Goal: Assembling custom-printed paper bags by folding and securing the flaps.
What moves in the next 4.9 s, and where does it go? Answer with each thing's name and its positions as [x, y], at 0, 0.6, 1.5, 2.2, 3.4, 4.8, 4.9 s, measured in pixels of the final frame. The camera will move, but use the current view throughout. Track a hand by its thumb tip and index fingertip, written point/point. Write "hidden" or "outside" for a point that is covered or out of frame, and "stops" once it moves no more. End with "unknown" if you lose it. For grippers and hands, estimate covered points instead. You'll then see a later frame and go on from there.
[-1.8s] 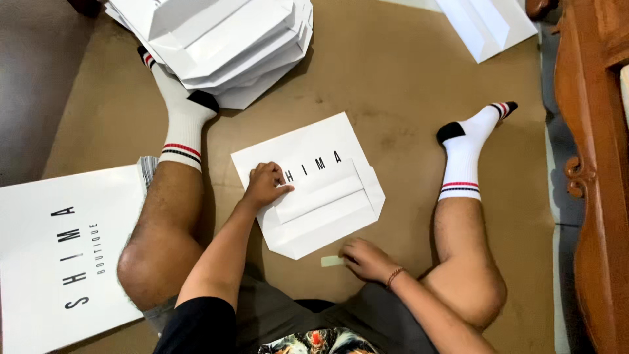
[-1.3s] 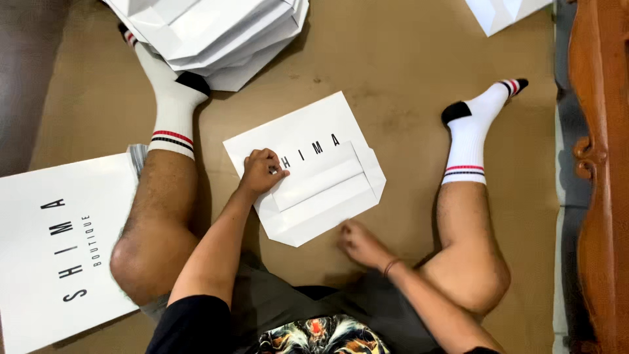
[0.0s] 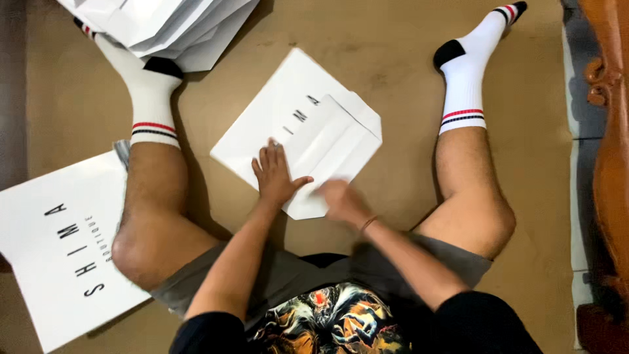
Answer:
white SHIMA paper bag: [298, 133] [294, 141] [293, 131] [291, 110] [294, 119] [288, 119] [287, 126]
left hand: [312, 180]/[280, 146] [253, 177]/[253, 169] [252, 194]/[247, 185] [263, 165]/[252, 161] [289, 166]/[258, 147] [236, 160]/[216, 144] [246, 147]/[217, 144]
right hand: [325, 197]/[318, 194] [360, 132]/[355, 117] [353, 176]/[363, 170] [304, 171]/[323, 142] [334, 165]/[346, 155] [359, 169]/[356, 156] [352, 177]/[356, 154]

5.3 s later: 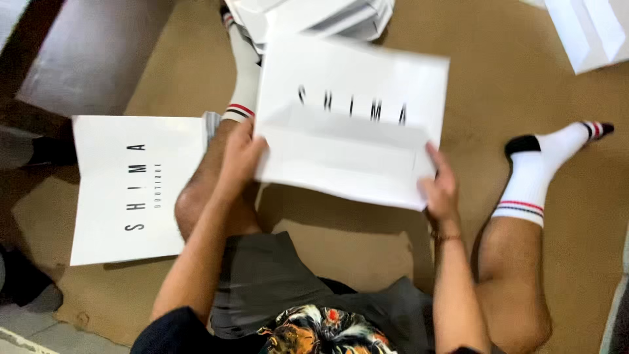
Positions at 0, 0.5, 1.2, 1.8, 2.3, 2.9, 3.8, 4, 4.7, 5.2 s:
white SHIMA paper bag: [351, 120] outside stops
stack of flat white SHIMA bags: [138, 188] [138, 188] [138, 188] [138, 188] [134, 189] [139, 181] [99, 219] [70, 238] [84, 224] [88, 216]
left hand: [261, 140]/[262, 119] [172, 138]/[146, 133] [145, 218]/[87, 215] [147, 239]/[158, 241] [175, 223]/[182, 223] [165, 215]/[175, 207] [129, 255]/[123, 258] [85, 263]/[73, 265] [79, 231]/[61, 226] [89, 221]/[65, 206]
right hand: [422, 185]/[429, 145] [348, 211]/[353, 213] [328, 245]/[333, 218] [325, 246]/[331, 217] [324, 256]/[332, 218] [321, 258]/[332, 222] [326, 262]/[335, 227] [328, 260]/[337, 226] [328, 257]/[336, 224] [272, 182]/[274, 162]

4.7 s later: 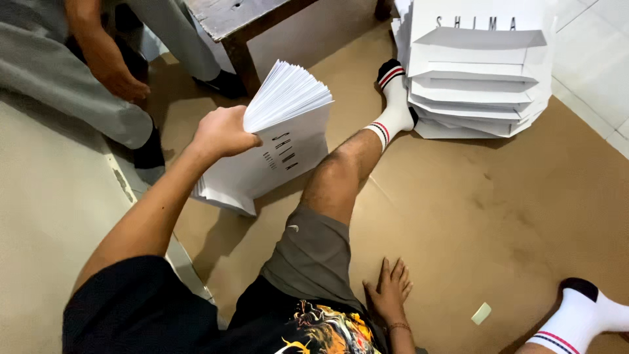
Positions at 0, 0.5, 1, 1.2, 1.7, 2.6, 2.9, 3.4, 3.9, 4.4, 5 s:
stack of flat white SHIMA bags: [273, 140] [275, 137] [258, 142] [252, 145] [259, 149] [253, 139] [269, 156] [264, 147] [287, 130] [296, 115] [295, 115]
left hand: [258, 142]/[247, 133] [264, 141]/[253, 122] [252, 151]/[244, 105] [128, 208]/[97, 154] [224, 194]/[209, 184] [242, 92]/[228, 63] [219, 166]/[198, 172] [225, 194]/[239, 204] [267, 167]/[273, 174] [281, 154]/[292, 153] [279, 153]/[291, 159]
right hand: [366, 281]/[386, 259] [391, 189]/[398, 176] [287, 139]/[283, 107] [284, 138]/[283, 104] [310, 146]/[294, 103] [300, 142]/[300, 143] [315, 143]/[323, 145] [294, 117]/[307, 131] [391, 160]/[392, 151] [394, 263]/[391, 259] [397, 263]/[394, 259]

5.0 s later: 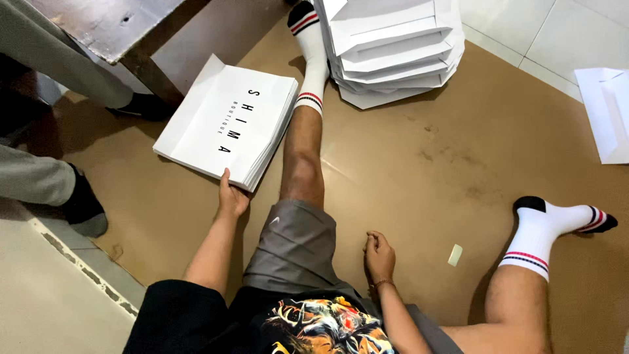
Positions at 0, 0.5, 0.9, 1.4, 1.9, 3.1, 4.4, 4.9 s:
stack of flat white SHIMA bags: [229, 122] [229, 123] [226, 120] [222, 106] [227, 106] [225, 118] [258, 114] [258, 114]
white SHIMA paper bag: hidden hidden hidden hidden hidden hidden [388, 201] [367, 198]
left hand: [225, 165]/[241, 167] [225, 164]/[239, 174] [212, 157]/[229, 167] [189, 153]/[208, 152] [225, 155]/[239, 160] [220, 172]/[224, 181] [360, 218]/[377, 199] [416, 204]/[426, 197]
right hand: [372, 237]/[368, 234] [371, 238]/[367, 237] [372, 236]/[367, 234] [372, 237]/[368, 235] [370, 233]/[366, 230] [373, 232]/[369, 230] [433, 216]/[452, 221] [434, 203]/[435, 208]

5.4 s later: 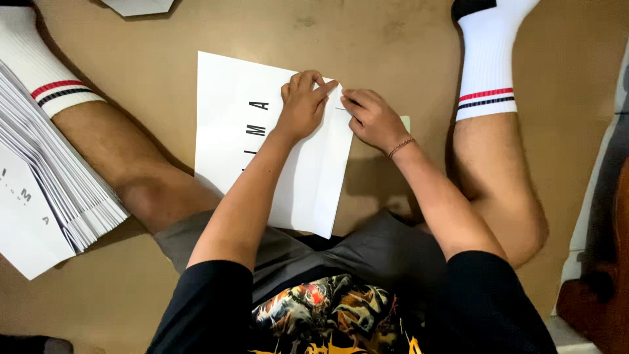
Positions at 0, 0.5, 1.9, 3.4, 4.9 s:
white SHIMA paper bag: [270, 143] [270, 139] [296, 130] [286, 200] [269, 77]
left hand: [324, 97]/[336, 86] [333, 100]/[338, 83] [362, 126]/[349, 84] [296, 286]/[286, 259] [331, 133]/[331, 107]
right hand: [353, 110]/[342, 101] [352, 109]/[341, 98] [394, 92]/[389, 89] [369, 268]/[357, 251] [347, 143]/[352, 128]

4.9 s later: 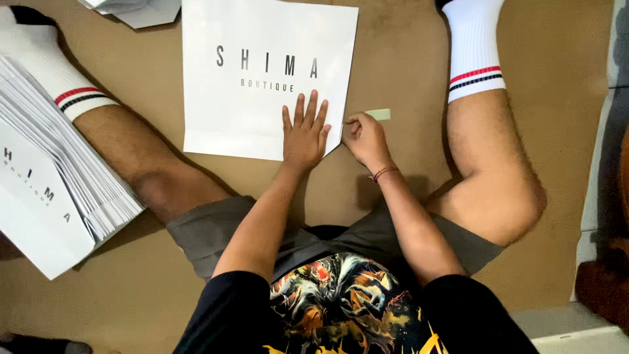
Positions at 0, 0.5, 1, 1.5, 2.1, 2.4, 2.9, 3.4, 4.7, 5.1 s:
small pale green creasing tool: [377, 115] [377, 115] [346, 103] [323, 170] [330, 166] [333, 164] [333, 164] [338, 164] hidden hidden
white SHIMA paper bag: [267, 77] [268, 79] [272, 82] [268, 91] [284, 88] [271, 93] [268, 95] [268, 94] [264, 101] [272, 113]
left hand: [328, 125]/[327, 101] [331, 126]/[330, 103] [345, 142]/[331, 105] [316, 139]/[307, 106] [310, 158]/[323, 146] [326, 161]/[302, 108] [330, 156]/[301, 107] [323, 144]/[299, 103] [324, 185]/[325, 172] [322, 211]/[314, 169]
right hand: [345, 136]/[349, 121] [341, 140]/[343, 130] [353, 104]/[348, 101] [330, 174]/[320, 172] [332, 146]/[359, 106] [339, 156]/[333, 149] [327, 149]/[334, 142] [342, 167]/[338, 158] [345, 133]/[344, 135] [329, 229]/[341, 154]

